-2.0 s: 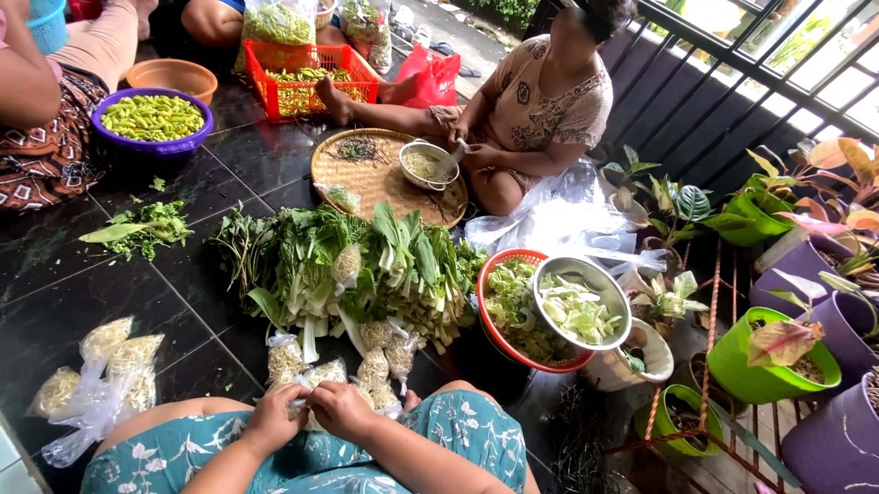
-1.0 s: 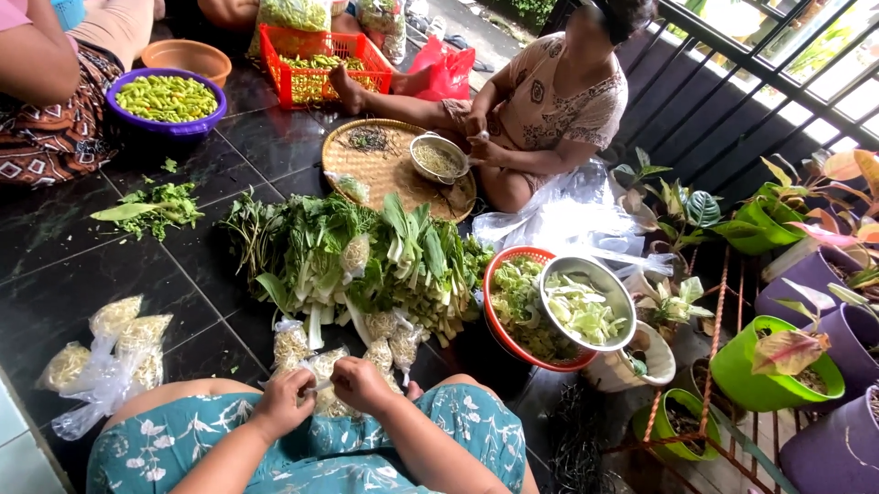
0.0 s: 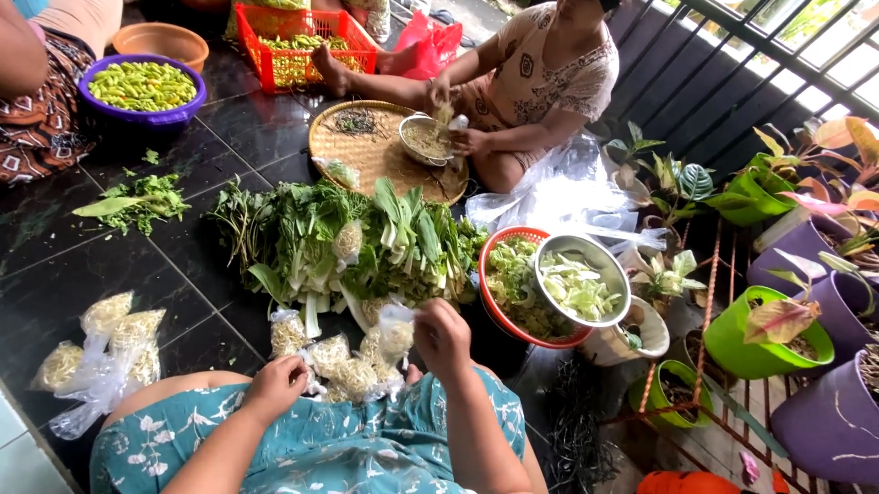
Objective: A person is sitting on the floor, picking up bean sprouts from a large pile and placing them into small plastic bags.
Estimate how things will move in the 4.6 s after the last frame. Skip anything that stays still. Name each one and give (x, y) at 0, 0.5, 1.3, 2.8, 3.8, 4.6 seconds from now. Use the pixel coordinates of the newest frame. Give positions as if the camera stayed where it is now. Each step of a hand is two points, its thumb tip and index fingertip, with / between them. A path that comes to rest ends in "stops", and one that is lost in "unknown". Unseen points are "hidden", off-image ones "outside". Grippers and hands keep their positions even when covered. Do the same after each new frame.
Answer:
small plastic bag of bean sprouts: (394, 338) (387, 361) (318, 369) (74, 371) stops
small plastic bag of bean sprouts: hidden hidden hidden (369, 367) (356, 366) (343, 385)
left hand: (303, 377)/(303, 375) (310, 371)/(305, 371) (299, 344)/(296, 348) (295, 333)/(288, 318) (371, 409)/(365, 379) (348, 386)/(349, 368)
right hand: (419, 324)/(414, 317) (434, 313)/(427, 315) (342, 372)/(331, 356) (388, 357)/(387, 352) (362, 361)/(361, 340) (354, 388)/(345, 377)

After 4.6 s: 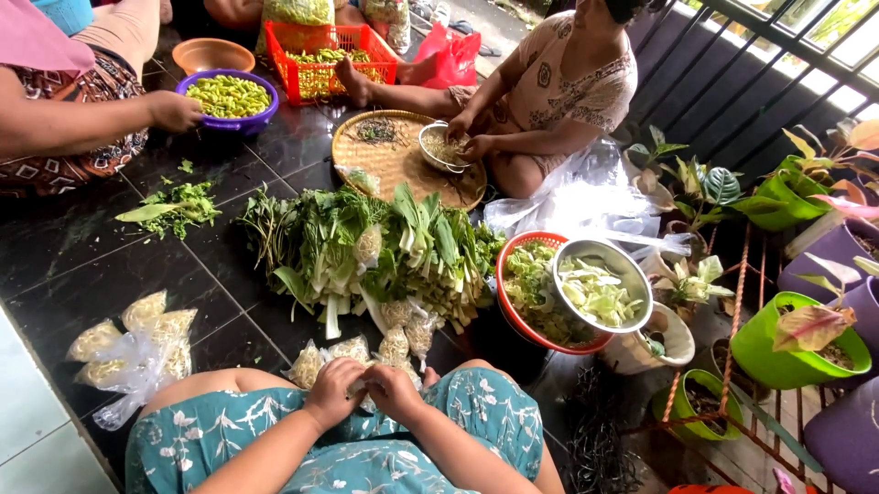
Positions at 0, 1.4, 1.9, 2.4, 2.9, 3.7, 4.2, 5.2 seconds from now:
small plastic bag of bean sprouts: (361, 388) (429, 351) (396, 373) (411, 377) (384, 375) (99, 234) (99, 336) (102, 346)
left hand: (366, 390)/(368, 372) (347, 366)/(347, 365) (349, 364)/(349, 362) (349, 362)/(349, 362) (405, 392)/(402, 355) (155, 270)/(149, 262) (151, 327)/(152, 308) (355, 379)/(357, 373)
right hand: (373, 391)/(364, 380) (438, 329)/(430, 329) (441, 336)/(438, 336) (445, 338)/(442, 336) (395, 371)/(390, 366) (402, 373)/(397, 365) (405, 372)/(403, 366) (395, 382)/(394, 384)

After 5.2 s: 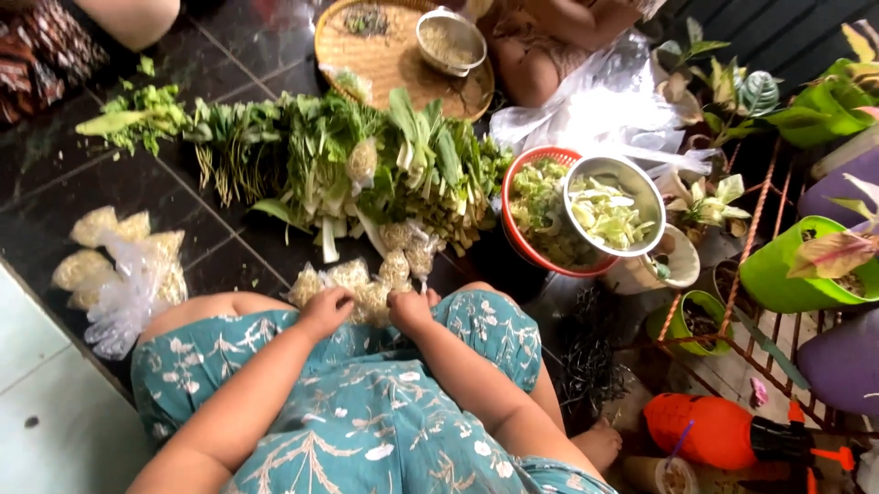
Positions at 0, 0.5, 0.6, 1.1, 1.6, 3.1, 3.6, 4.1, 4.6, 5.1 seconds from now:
small plastic bag of bean sprouts: (372, 302) (357, 315) (356, 313) (364, 313) (359, 315) (361, 307) (360, 312) (360, 313) (373, 318) (365, 309)
left hand: (353, 305)/(355, 299) (358, 319)/(364, 300) (361, 317)/(368, 298) (363, 313)/(359, 305) (363, 312)/(359, 304) (371, 315)/(365, 305) (373, 312)/(367, 306) (368, 312)/(362, 306) (364, 311)/(357, 307) (348, 300)/(346, 307)
right hand: (394, 307)/(393, 308) (367, 314)/(361, 308) (369, 313)/(362, 305) (360, 332)/(360, 292) (367, 322)/(358, 306) (370, 319)/(366, 317) (373, 317)/(371, 315) (373, 313)/(370, 311) (381, 305)/(382, 303) (416, 280)/(415, 278)

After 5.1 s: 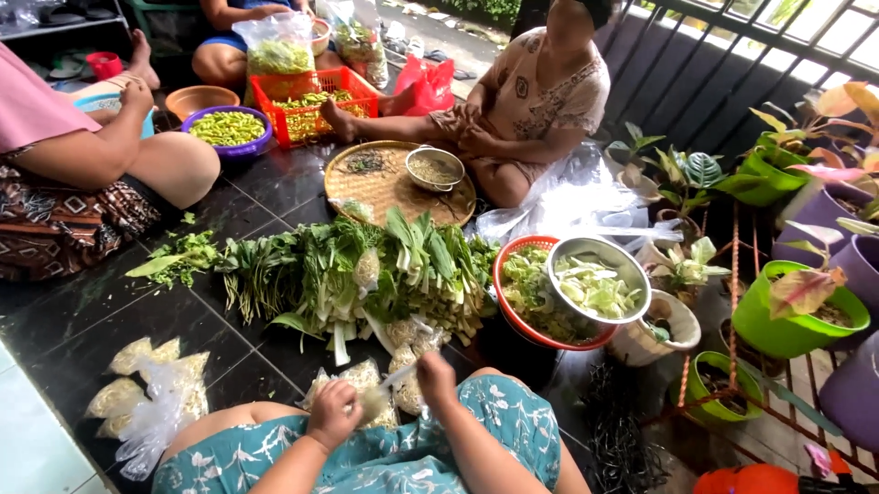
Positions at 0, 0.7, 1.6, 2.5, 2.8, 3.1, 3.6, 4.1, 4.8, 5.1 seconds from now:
small plastic bag of bean sprouts: (372, 402) (409, 394) (219, 330) (51, 431) (64, 437) stops
small plastic bag of bean sprouts: hidden hidden (394, 367) (394, 367) (394, 367) (400, 375) (373, 400) (362, 407) stops
left hand: (357, 396)/(355, 404) (349, 392)/(350, 388) (168, 294)/(165, 281) (140, 388)/(134, 380) (342, 374)/(339, 368) (355, 415)/(355, 407) (354, 425)/(362, 395) (358, 422)/(360, 407) (370, 421)/(368, 392) (367, 423)/(366, 408)
right hand: (419, 369)/(418, 366) (425, 365)/(420, 358) (400, 390)/(394, 386) (434, 358)/(432, 358) (429, 364)/(432, 357) (406, 411)/(415, 385) (388, 405)/(382, 394) (369, 432)/(361, 399) (373, 416)/(371, 412) (371, 420)/(363, 414)

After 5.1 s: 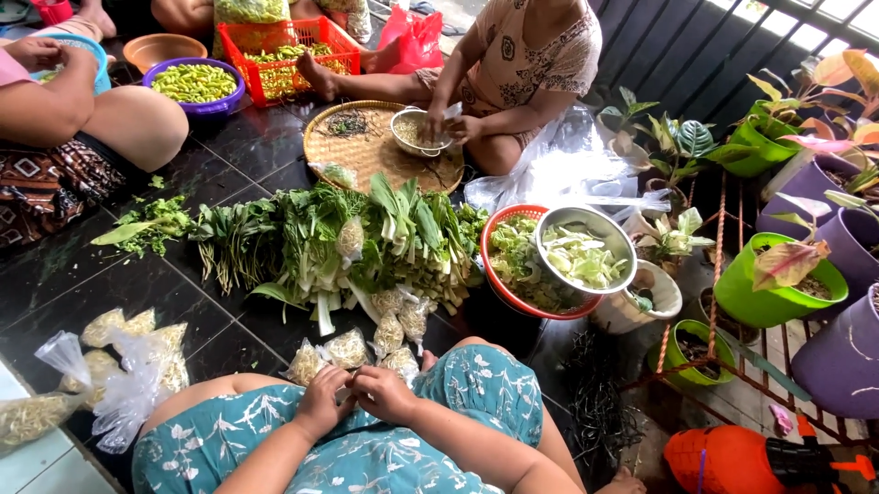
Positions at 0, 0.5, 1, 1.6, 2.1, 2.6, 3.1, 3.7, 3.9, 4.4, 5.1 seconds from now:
small plastic bag of bean sprouts: (347, 392) (359, 395) (360, 389) (367, 387) (368, 389) (419, 340) (386, 368) (411, 361) (410, 375) (380, 366) (362, 411)
left hand: (356, 396)/(355, 382) (354, 393)/(352, 386) (359, 394)/(355, 386) (356, 389)/(352, 384) (356, 388)/(352, 384) (340, 382)/(337, 383) (341, 380)/(337, 381) (341, 378)/(337, 380) (340, 377)/(337, 380) (344, 382)/(342, 381) (381, 402)/(376, 362)
right hand: (360, 395)/(352, 390) (372, 387)/(370, 386) (373, 388)/(370, 386) (383, 377)/(380, 376) (387, 372)/(386, 368) (439, 323)/(438, 322) (450, 306)/(443, 300) (452, 304)/(446, 297) (451, 307)/(444, 300) (429, 322)/(424, 317) (366, 392)/(365, 389)

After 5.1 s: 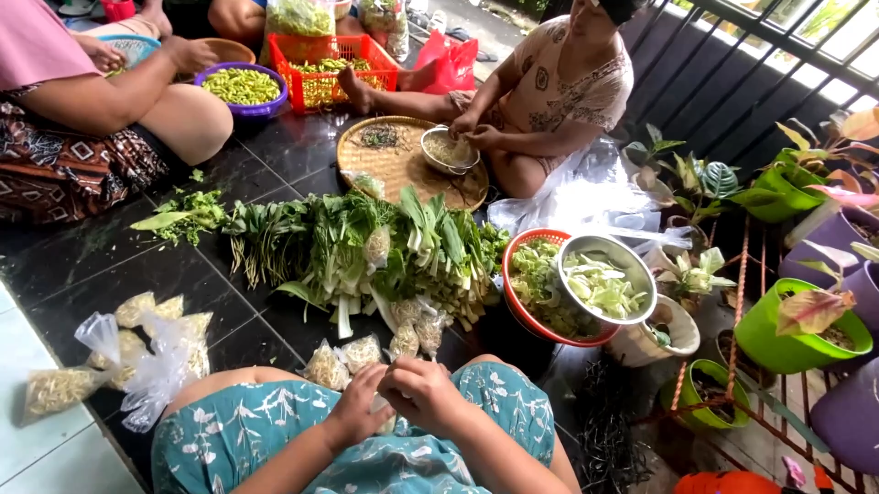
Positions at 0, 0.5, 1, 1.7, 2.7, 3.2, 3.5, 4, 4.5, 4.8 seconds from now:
small plastic bag of bean sprouts: (60, 390) (60, 390) (54, 391) (49, 391) (138, 424) stops
small plastic bag of bean sprouts: (383, 410) (272, 301) (97, 364) hidden (107, 399) stops
small plastic bag of bean sprouts: (404, 343) (404, 343) (404, 343) (404, 343) (404, 343) (405, 341) (395, 344) (355, 384) (356, 391) (356, 392)
left hand: (393, 408)/(392, 367) (252, 274)/(255, 280) (72, 312)/(79, 316) (89, 338)/(100, 346) (274, 355)/(270, 325) (347, 397)/(350, 384) (346, 392)/(351, 379) (359, 398)/(358, 382) (349, 405)/(356, 385) (355, 404)/(355, 394)
right hand: (387, 393)/(387, 390) (415, 370)/(414, 370) (417, 382)/(413, 380) (421, 390)/(421, 387) (417, 362)/(420, 359) (393, 366)/(393, 359) (399, 343)/(400, 340) (359, 394)/(365, 389) (359, 406)/(353, 377) (364, 397)/(361, 384)

